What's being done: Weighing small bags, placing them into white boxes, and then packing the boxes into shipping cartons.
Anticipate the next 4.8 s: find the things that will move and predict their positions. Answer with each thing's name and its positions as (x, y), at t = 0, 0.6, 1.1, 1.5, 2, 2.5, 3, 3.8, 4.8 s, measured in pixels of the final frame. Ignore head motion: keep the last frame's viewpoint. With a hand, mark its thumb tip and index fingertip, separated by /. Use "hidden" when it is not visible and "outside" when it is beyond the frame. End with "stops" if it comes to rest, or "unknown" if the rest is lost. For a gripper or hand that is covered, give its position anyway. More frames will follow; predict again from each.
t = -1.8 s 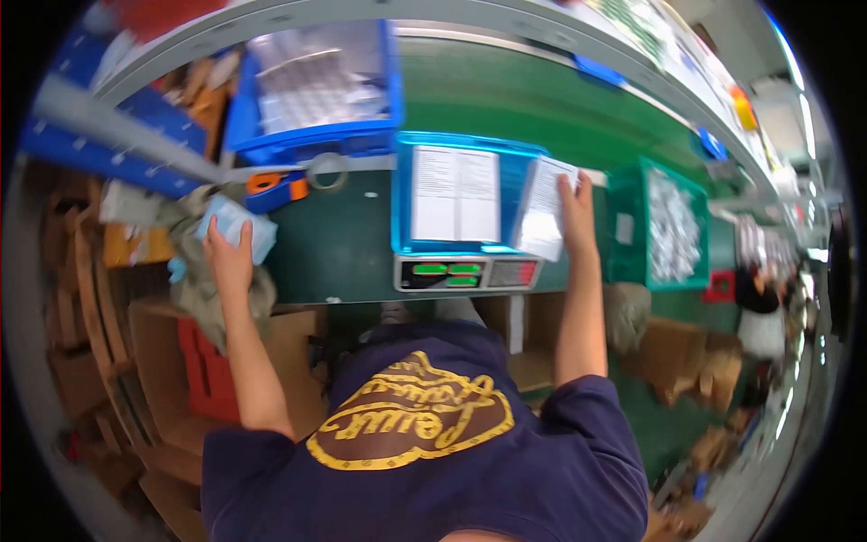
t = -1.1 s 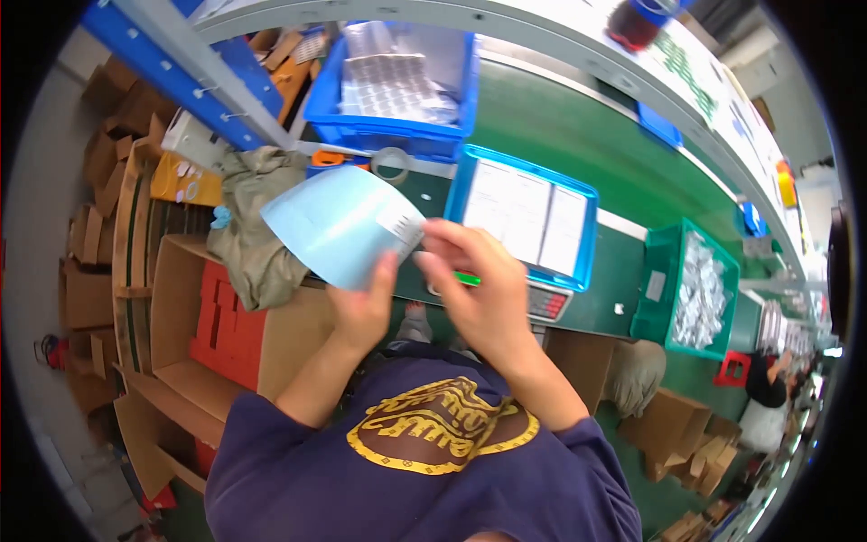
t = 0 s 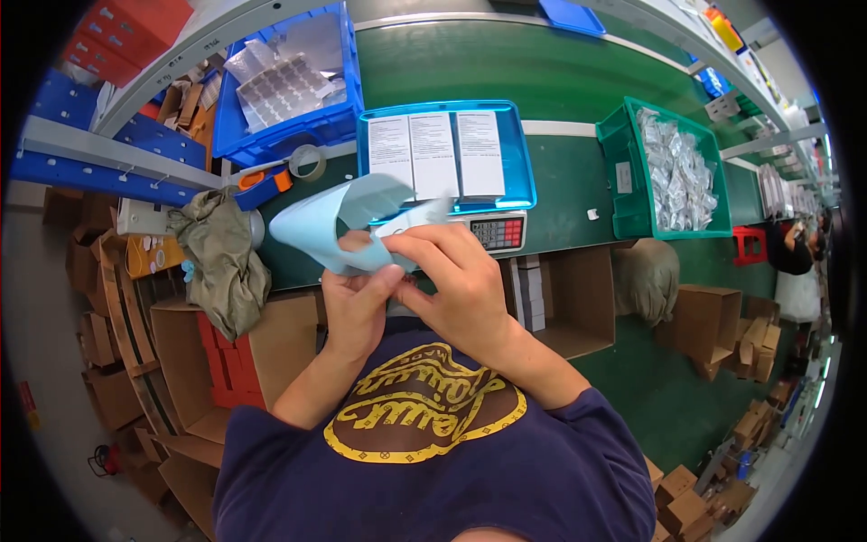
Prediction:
light blue label sheet: (345, 224) (297, 212) (224, 199) (233, 196) (233, 196) (233, 196) hidden hidden hidden
small white sticker: (393, 230) (365, 201) (536, 271) (599, 395) (607, 447) (669, 412) (656, 385) (647, 363) (681, 374)
open cardboard carton: hidden hidden hidden hidden (619, 221) (619, 221) (627, 222) (619, 219) (651, 273)
left hand: (381, 272)/(381, 238) (323, 255)/(330, 224) (199, 194)/(207, 199) (345, 204)/(330, 185) (598, 445)/(608, 436) (669, 413)/(672, 401) (634, 245)/(629, 221) (617, 265)/(617, 262) (722, 335)/(723, 329)
right hand: (398, 277)/(396, 242) (366, 234)/(365, 210) (534, 283)/(541, 267) (595, 399)/(598, 393) (607, 455)/(615, 447) (671, 418)/(667, 414) (658, 387)/(655, 387) (649, 363)/(647, 364) (682, 374)/(680, 374)

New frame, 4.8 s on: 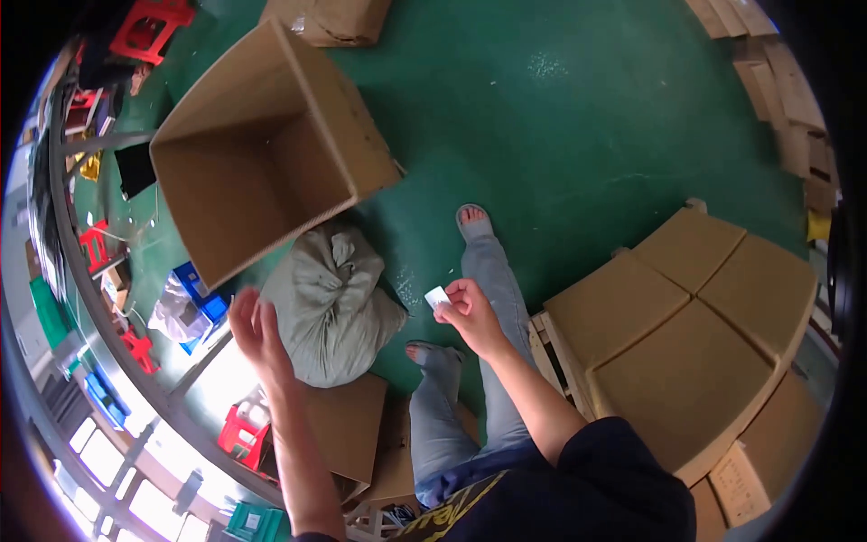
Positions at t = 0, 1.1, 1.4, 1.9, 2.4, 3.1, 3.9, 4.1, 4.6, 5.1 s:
small white sticker: (438, 298) (379, 127) (370, 136) (363, 134) (363, 133) (355, 144) (361, 92) hidden hidden hidden
open cardboard carton: (271, 156) (273, 167) (254, 197) (249, 203) (254, 201) (257, 199) (267, 157) (276, 171) (261, 167) (261, 167)
left hand: (260, 309)/(244, 295) (307, 197)/(294, 199) (267, 278)/(253, 267) (267, 278)/(258, 279) (264, 260)/(250, 275) (270, 271)/(260, 270) (336, 181)/(329, 188) (351, 182)/(334, 178) (407, 388)/(392, 366) outside/(454, 531)
right hand: (437, 307)/(440, 293) (384, 122)/(382, 123) (375, 131)/(374, 133) (367, 129)/(366, 131) (364, 131)/(366, 131) (372, 127)/(373, 127) (418, 154)/(412, 157) (468, 183)/(457, 185) (560, 160)/(555, 170) (295, 412)/(296, 406)

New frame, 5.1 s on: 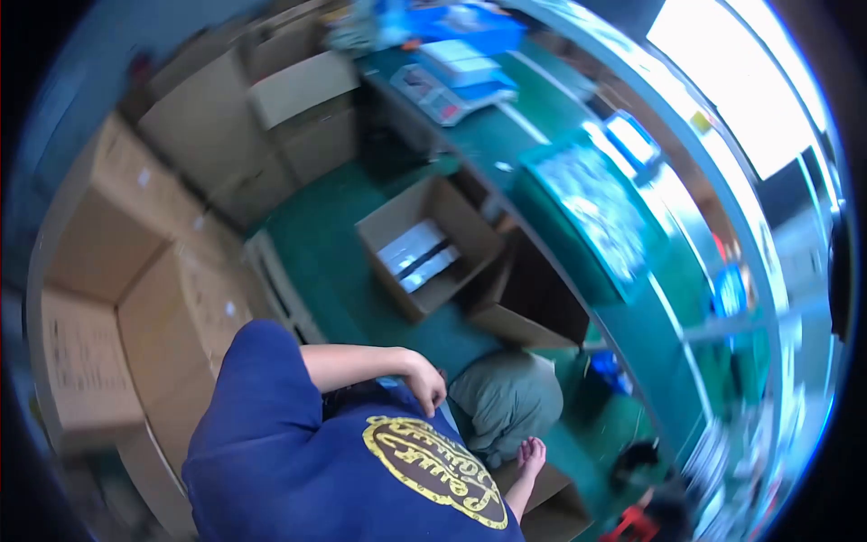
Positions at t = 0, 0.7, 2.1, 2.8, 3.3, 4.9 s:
white product box: hidden hidden hidden (605, 121) (605, 121) (508, 7)
small clear parts bag: hidden hidden hidden hidden (582, 199) (506, 34)
left hand: (433, 417)/(432, 407) (295, 263)/(291, 264) (277, 117)/(280, 126) (350, 122)/(348, 122) (458, 57)/(467, 66) (483, 42)/(506, 16)
right hand: (535, 444)/(534, 441) (422, 238)/(419, 236) (342, 148)/(344, 150) (396, 145)/(399, 149) (575, 205)/(592, 206) (499, 21)/(526, 13)

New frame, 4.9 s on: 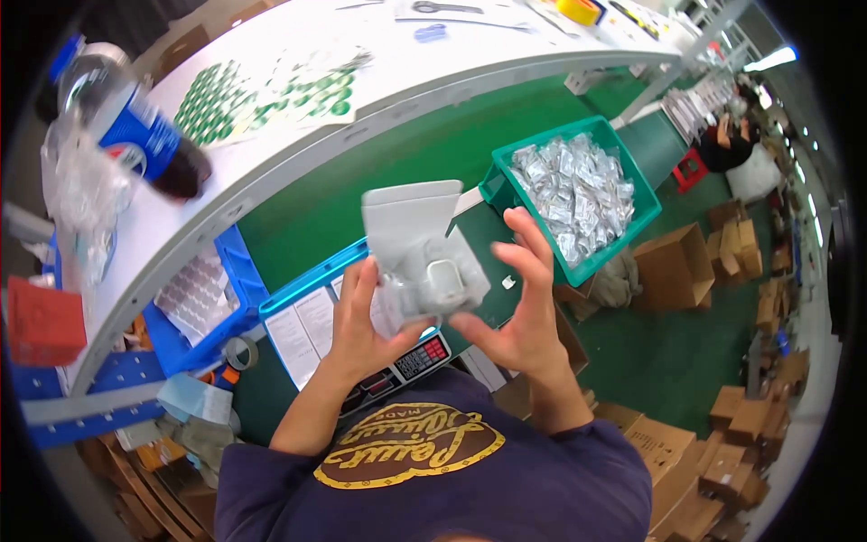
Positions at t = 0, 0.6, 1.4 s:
white product box: (423, 271) (333, 417) (376, 354)
left hand: (421, 323)/(372, 257) (350, 390)/(338, 360) (325, 353)/(305, 327)
right hand: (461, 308)/(504, 241) (351, 360)/(352, 349) (381, 320)/(385, 279)

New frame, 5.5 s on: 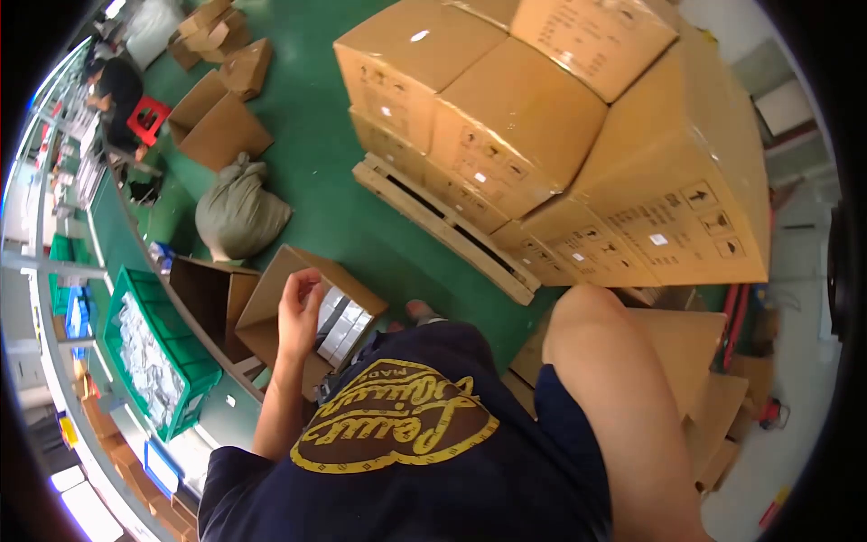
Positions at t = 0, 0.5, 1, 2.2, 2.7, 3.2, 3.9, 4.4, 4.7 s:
white product box: hidden hidden hidden hidden hidden hidden (148, 449) (148, 449) (162, 464)
left hand: (317, 287)/(317, 276) (343, 274)/(347, 269) (362, 293)/(368, 288) (427, 338)/(473, 363) (264, 409)/(270, 388) outside (257, 522)/(243, 515) (175, 448)/(176, 469) (176, 452)/(170, 462)

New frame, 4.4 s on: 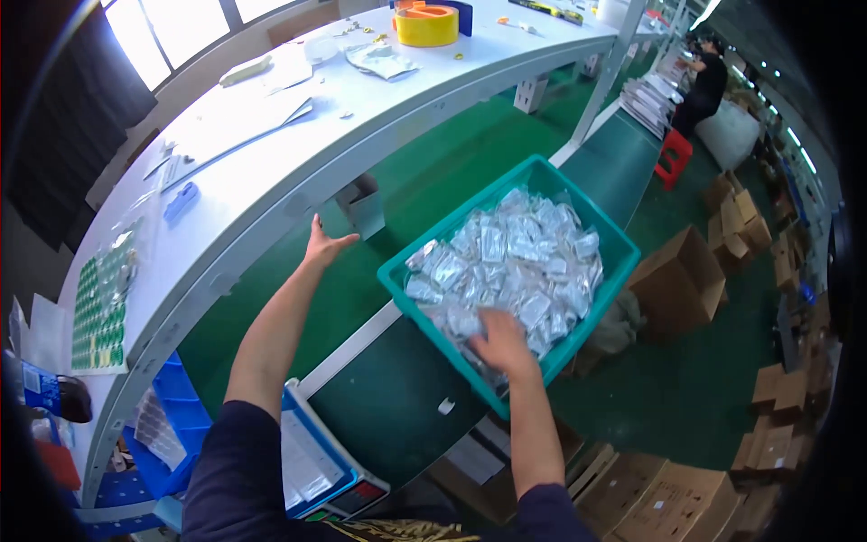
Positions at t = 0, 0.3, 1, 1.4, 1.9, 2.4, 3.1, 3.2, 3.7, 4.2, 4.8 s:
white product box: (362, 206) (332, 224) (209, 524) outside outside outside (248, 477) stops
small clear parts bag: (466, 324) (462, 325) (263, 537) outside hidden hidden hidden hidden hidden hidden hidden
left hand: (353, 238)/(315, 216) (347, 239)/(327, 211) (272, 505)/(192, 459) outside outside outside (183, 489)/(178, 474) (194, 510)/(190, 499) (198, 520)/(198, 511) (196, 521)/(195, 511) (192, 518)/(188, 505)
right hand: (473, 333)/(481, 313) (479, 328)/(483, 310) outside outside outside outside (302, 451)/(292, 445) (361, 465)/(358, 473) (387, 469)/(382, 473) (363, 473)/(360, 463) (332, 475)/(329, 463)

